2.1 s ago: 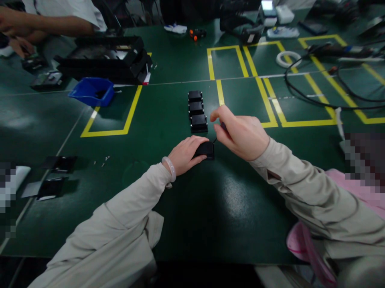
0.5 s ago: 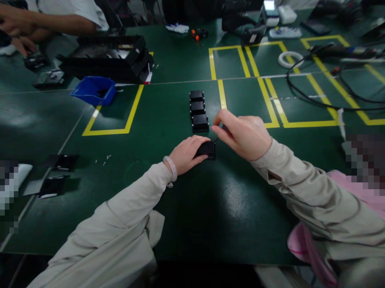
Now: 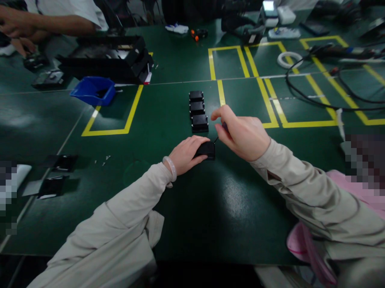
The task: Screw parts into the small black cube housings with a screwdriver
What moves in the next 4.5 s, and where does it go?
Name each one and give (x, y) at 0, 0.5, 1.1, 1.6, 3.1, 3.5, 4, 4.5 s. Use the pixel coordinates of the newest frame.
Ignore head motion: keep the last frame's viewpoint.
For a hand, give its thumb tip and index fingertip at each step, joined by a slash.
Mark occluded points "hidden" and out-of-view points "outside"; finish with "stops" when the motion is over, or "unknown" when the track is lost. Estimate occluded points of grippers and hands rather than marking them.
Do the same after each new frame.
left hand: (207, 156)/(209, 142) (206, 156)/(209, 142) (207, 156)/(209, 142) (206, 155)/(209, 142) (207, 156)/(209, 142) (207, 155)/(210, 142) (212, 150)/(210, 135) (215, 145)/(211, 141)

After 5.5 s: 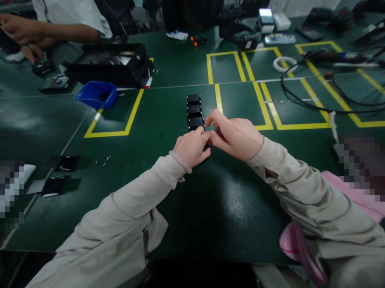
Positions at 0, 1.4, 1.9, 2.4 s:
small dark-handled screwdriver: (217, 131) (225, 125) (230, 120) (218, 125)
left hand: (209, 148)/(206, 143) (209, 144)/(208, 141) (206, 139)/(207, 137) (201, 133)/(199, 128)
right hand: (211, 133)/(207, 124) (218, 126)/(214, 123) (223, 118)/(221, 120) (202, 131)/(205, 133)

